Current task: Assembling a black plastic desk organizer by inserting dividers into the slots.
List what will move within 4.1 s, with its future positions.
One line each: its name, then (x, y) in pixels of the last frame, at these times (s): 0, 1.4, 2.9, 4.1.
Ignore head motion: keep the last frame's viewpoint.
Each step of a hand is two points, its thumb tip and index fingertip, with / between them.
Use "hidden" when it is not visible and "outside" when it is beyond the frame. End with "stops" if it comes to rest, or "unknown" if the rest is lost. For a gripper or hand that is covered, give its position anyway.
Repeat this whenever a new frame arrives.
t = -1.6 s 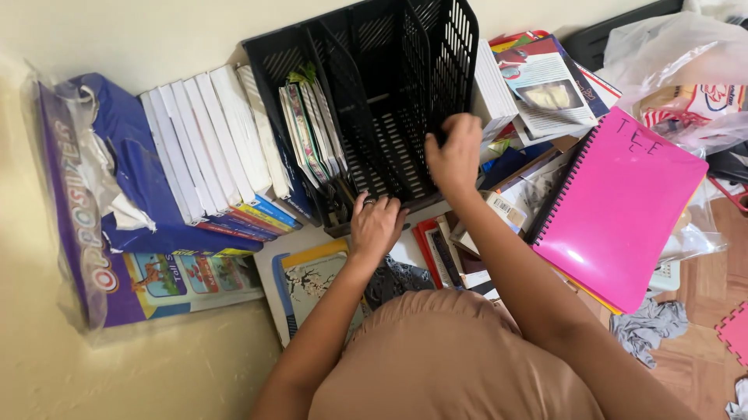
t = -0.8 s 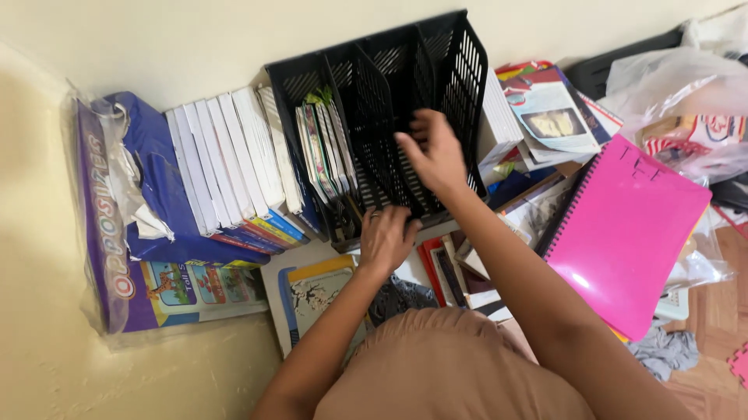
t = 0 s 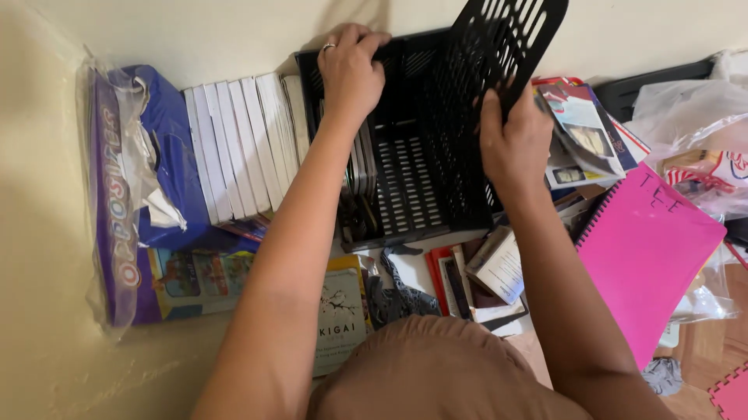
black slotted divider panel: (491, 87) (483, 59) (439, 80) (440, 43)
right hand: (491, 93)/(497, 90) (485, 74)/(485, 73) (444, 72)/(447, 59) outside

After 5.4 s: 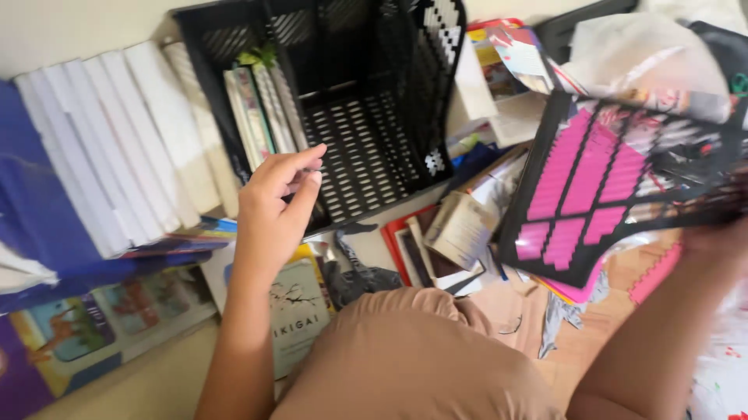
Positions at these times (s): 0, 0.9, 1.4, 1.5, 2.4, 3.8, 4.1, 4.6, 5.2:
black slotted divider panel: (619, 175) (590, 241) stops
long black plastic front panel: hidden (384, 200) (385, 198) (388, 196) (371, 203) (377, 206) (375, 212) (383, 223) (689, 105)
left hand: (315, 173)/(318, 144) (285, 211)/(280, 214) (286, 209)/(282, 214) (286, 209)/(283, 215) (289, 206)/(280, 209) (319, 190)/(300, 191) (320, 201)/(298, 192) (313, 200)/(297, 188) (382, 207)/(356, 214)
right hand: (736, 185)/(735, 172) (318, 232)/(311, 220) (321, 238)/(316, 234) (321, 236)/(318, 232) (380, 212)/(378, 200) (390, 220)/(386, 206) (387, 227)/(390, 217) (368, 242)/(342, 236) (701, 130)/(704, 107)

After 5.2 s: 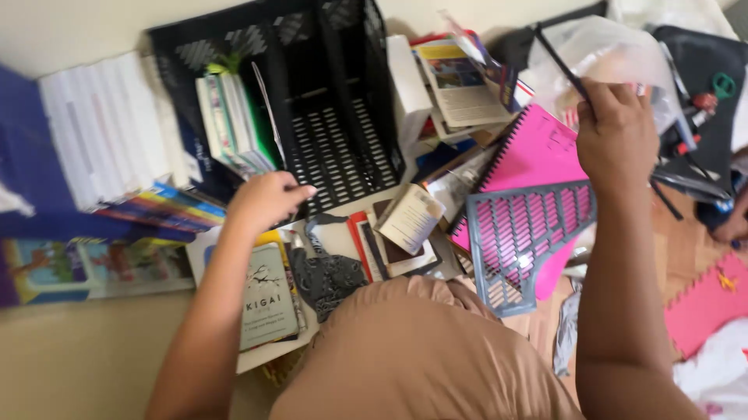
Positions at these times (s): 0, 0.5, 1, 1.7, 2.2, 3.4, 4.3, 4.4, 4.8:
black slotted divider panel: (524, 237) (524, 237) (524, 237) (545, 256) hidden (328, 167) (338, 163) (341, 164) (327, 161)
long black plastic front panel: (590, 99) (585, 154) (579, 160) stops
black slotted divider panel: (280, 111) (280, 111) (252, 142) (248, 133) (257, 113) (285, 118) (285, 123) (291, 124) (292, 124)
left hand: (313, 191)/(296, 200) (366, 190)/(360, 188) (246, 151)/(242, 147) (271, 175)/(262, 161) (292, 168)/(284, 165) (304, 171)/(300, 158) (328, 195)/(324, 180) (327, 197)/(325, 180) (326, 202)/(326, 185)
right hand: (575, 111)/(573, 91) (561, 212)/(600, 197) (535, 287)/(576, 285) (590, 297)/(580, 292) unknown

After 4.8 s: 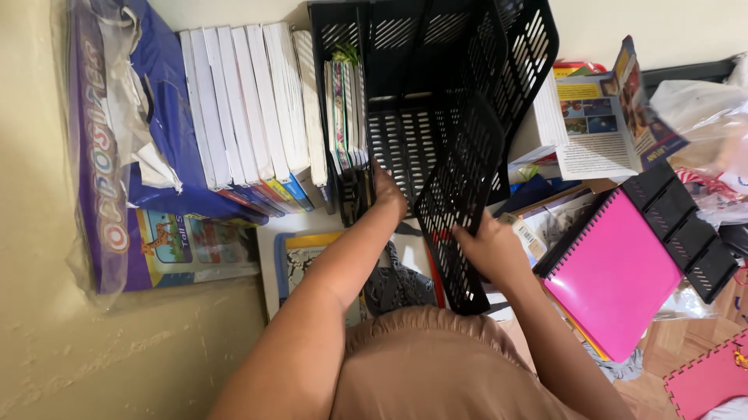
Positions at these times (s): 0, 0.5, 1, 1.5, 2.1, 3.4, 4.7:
black slotted divider panel: (459, 196) (450, 192) (444, 195) (462, 195) (467, 170) (438, 188) (421, 156)
black slotted divider panel: (368, 117) (371, 122) (372, 126) (368, 123) (375, 118) (395, 121) (408, 122)
left hand: (393, 210)/(393, 190) (396, 207)/(394, 186) (400, 209)/(396, 189) (400, 215)/(400, 197) (400, 218)/(403, 196) (415, 218)/(410, 201) (417, 191)/(422, 198)
right hand: (456, 228)/(467, 212) (455, 204)/(463, 198) (469, 154)/(428, 151) (436, 158)/(435, 186) (441, 138)/(437, 168) (415, 146)/(412, 170) (417, 202)/(434, 178)

